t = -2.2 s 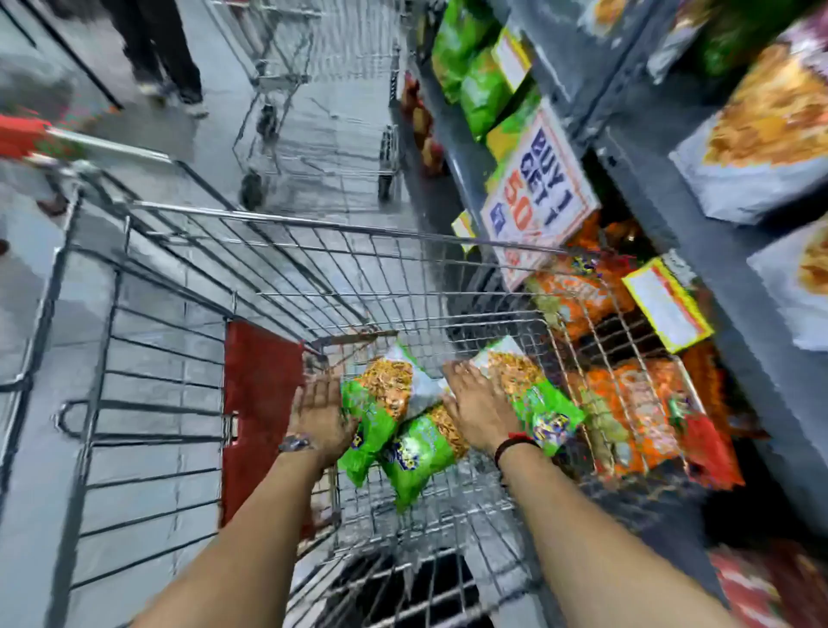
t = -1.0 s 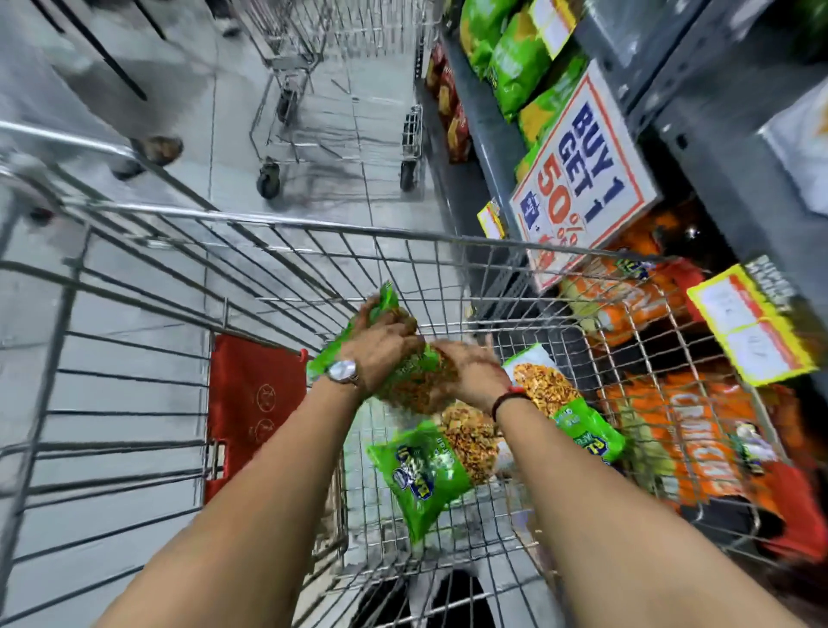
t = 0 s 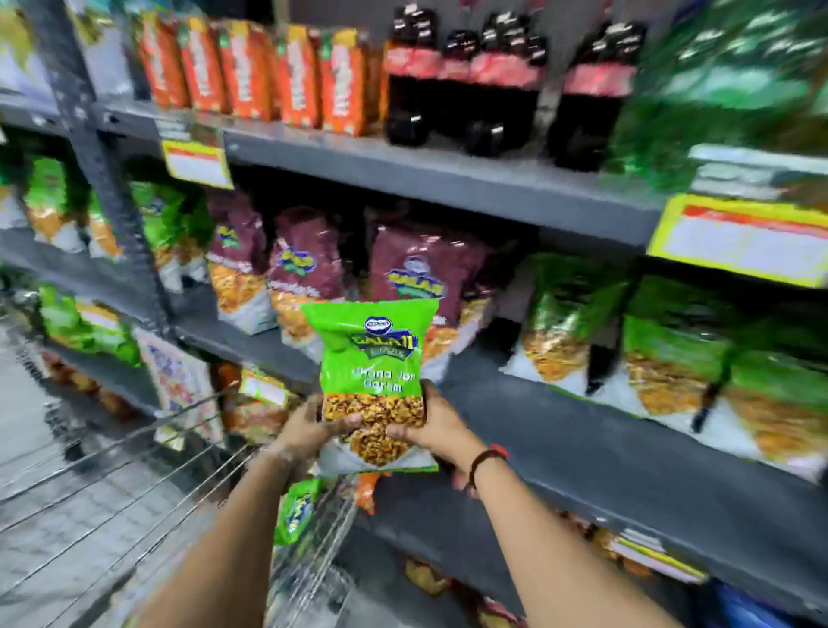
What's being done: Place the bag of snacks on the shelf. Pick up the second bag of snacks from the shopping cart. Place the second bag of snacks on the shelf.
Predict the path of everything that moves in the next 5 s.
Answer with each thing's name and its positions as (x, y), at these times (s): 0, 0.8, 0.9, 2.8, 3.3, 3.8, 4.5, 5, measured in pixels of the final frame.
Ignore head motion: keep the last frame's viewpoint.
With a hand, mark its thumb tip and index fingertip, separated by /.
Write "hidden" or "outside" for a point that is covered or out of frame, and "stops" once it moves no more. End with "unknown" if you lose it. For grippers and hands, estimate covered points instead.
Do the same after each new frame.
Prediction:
green Balaji snack bag: (373, 385) (559, 341) (559, 343) hidden hidden hidden (683, 313) (683, 313)
green Balaji snack bag: hidden hidden hidden hidden (297, 531) (275, 529) (317, 437) (581, 399)
left hand: (356, 424)/(355, 405) (535, 375)/(522, 359) (531, 380)/(519, 365) unknown
right hand: (380, 434)/(406, 391) (550, 389)/(576, 362) (549, 394)/(574, 368) unknown

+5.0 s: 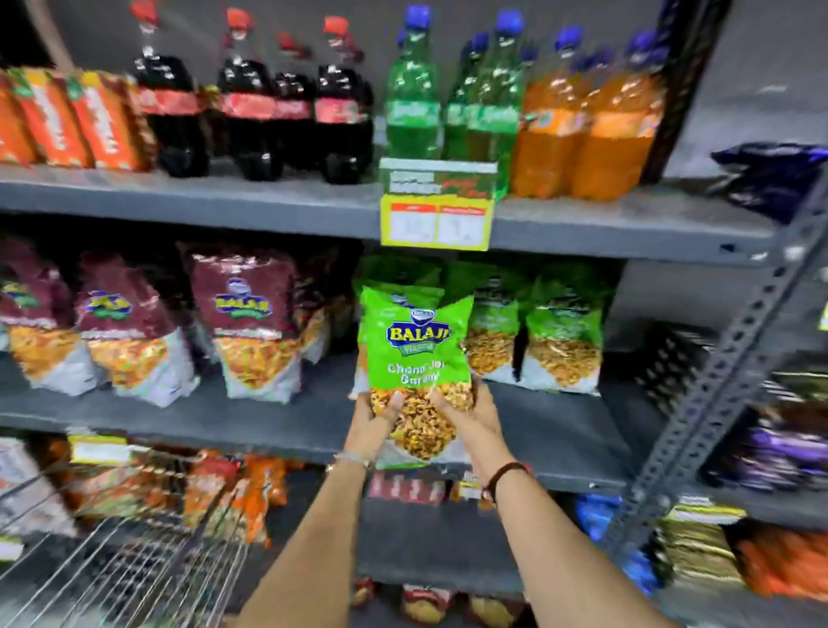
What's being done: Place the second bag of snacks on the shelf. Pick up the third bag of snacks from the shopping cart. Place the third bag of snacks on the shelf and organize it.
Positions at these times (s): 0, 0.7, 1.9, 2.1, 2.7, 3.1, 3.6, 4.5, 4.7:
green Balaji snack bag: (417, 375) (493, 354) hidden hidden hidden hidden hidden hidden (490, 352)
green Balaji snack bag: outside outside outside outside outside outside outside (38, 534) (164, 452)
left hand: (400, 401)/(389, 390) (483, 374)/(464, 353) (14, 602)/outside outside outside outside outside (8, 579)/outside (142, 486)/(124, 449)
right hand: (424, 396)/(447, 376) (498, 376)/(514, 361) (133, 502)/(143, 469) (26, 548)/(41, 521) outside outside outside (63, 562)/(87, 500) (182, 484)/(210, 428)

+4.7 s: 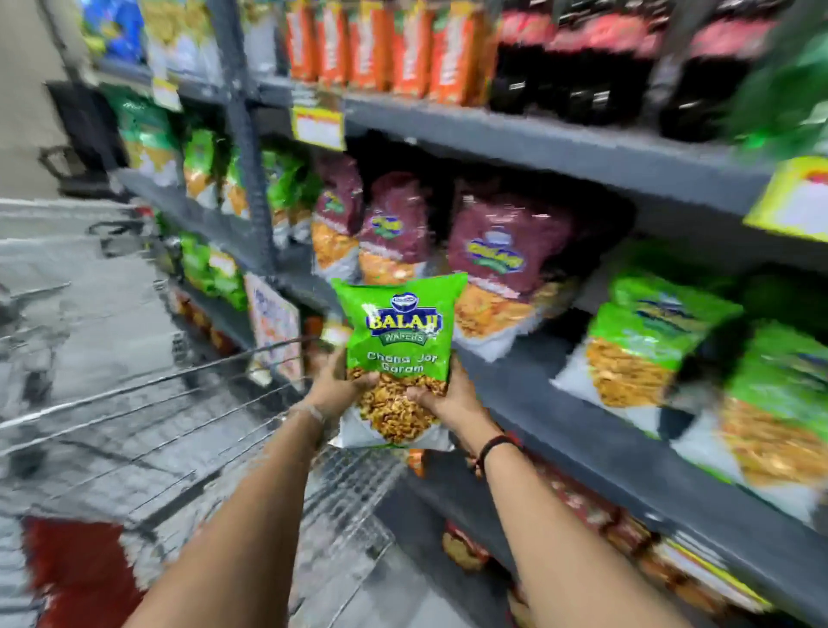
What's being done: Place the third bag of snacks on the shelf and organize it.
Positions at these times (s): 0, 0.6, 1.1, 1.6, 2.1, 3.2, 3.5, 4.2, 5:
green Balaji snack bag: (640, 352) (640, 352) (640, 352) (640, 352) (640, 352) (640, 352) (640, 352) (626, 339) (617, 339)
green Balaji snack bag: (770, 414) (770, 414) (770, 414) (770, 414) (770, 414) (750, 397) stops
green Balaji snack bag: (396, 363) outside outside outside outside outside stops
left hand: (377, 382)/(369, 347) outside outside outside outside (691, 417)/(684, 368) (693, 419)/(691, 367) (588, 385)/(566, 334) (580, 370)/(573, 332)
right hand: (405, 395)/(432, 358) outside outside outside outside (744, 448)/(793, 433) (746, 449)/(796, 430) (643, 402)/(681, 375) (613, 383)/(650, 367)

